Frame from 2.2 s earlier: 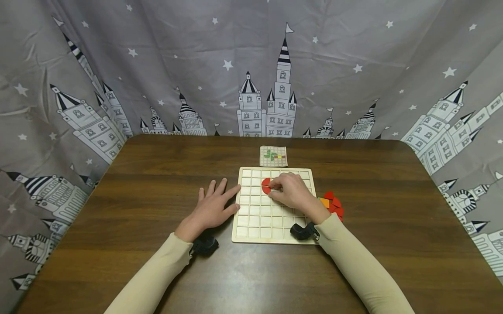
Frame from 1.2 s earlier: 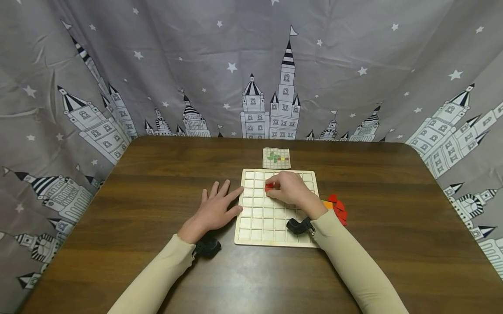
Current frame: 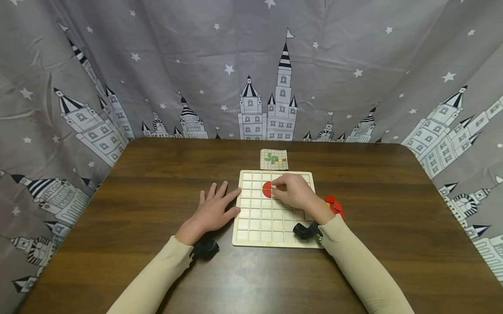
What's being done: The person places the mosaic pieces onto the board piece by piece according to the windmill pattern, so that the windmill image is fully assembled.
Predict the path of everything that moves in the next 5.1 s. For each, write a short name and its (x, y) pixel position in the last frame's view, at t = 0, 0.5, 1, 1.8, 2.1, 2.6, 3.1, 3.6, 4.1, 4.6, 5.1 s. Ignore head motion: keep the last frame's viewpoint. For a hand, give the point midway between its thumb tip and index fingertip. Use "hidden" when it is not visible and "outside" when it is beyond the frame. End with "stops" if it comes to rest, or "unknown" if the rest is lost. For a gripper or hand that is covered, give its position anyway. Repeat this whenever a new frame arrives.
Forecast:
right hand: (262, 188) (279, 184) (304, 185) (325, 194) (328, 200) stops

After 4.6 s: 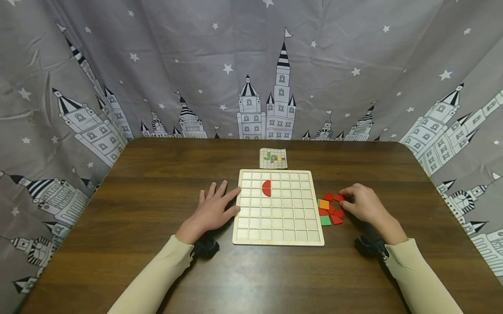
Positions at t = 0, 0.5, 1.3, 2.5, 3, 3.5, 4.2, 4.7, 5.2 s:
red quarter-circle mosaic piece: (339, 198) (338, 198) (339, 197) (323, 188) (310, 187) (297, 189) (285, 190) (280, 193) (277, 194)
right hand: (330, 198) (329, 199) (330, 197) (314, 189) (300, 187) (289, 187) (276, 189) (272, 191) (268, 191)

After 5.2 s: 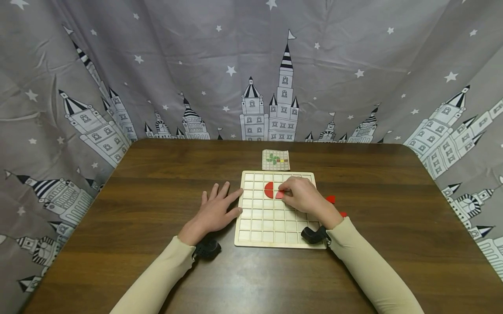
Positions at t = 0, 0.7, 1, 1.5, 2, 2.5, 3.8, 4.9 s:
right hand: (270, 193) (271, 194) (269, 195) (269, 195) (270, 195) (270, 195) (297, 187) (323, 196)

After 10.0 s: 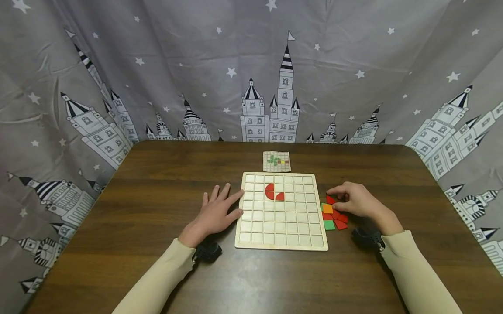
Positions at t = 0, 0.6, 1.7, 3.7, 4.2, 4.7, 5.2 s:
red quarter-circle mosaic piece: (331, 200) (331, 198) (330, 194) (290, 196) stops
right hand: (320, 200) (320, 200) (319, 195) (280, 197) stops

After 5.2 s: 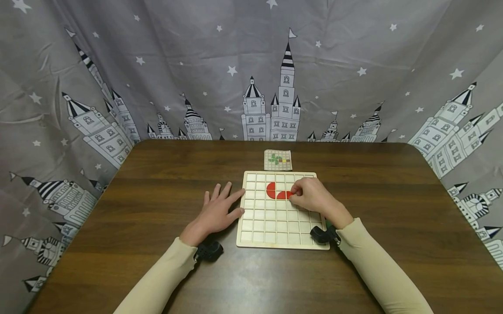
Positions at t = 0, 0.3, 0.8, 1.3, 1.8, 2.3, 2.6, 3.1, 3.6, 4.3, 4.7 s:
right hand: (283, 197) (283, 197) (281, 197) (281, 197) (281, 196) (298, 184) (306, 181) (311, 182) (324, 189) (335, 211) (336, 214)

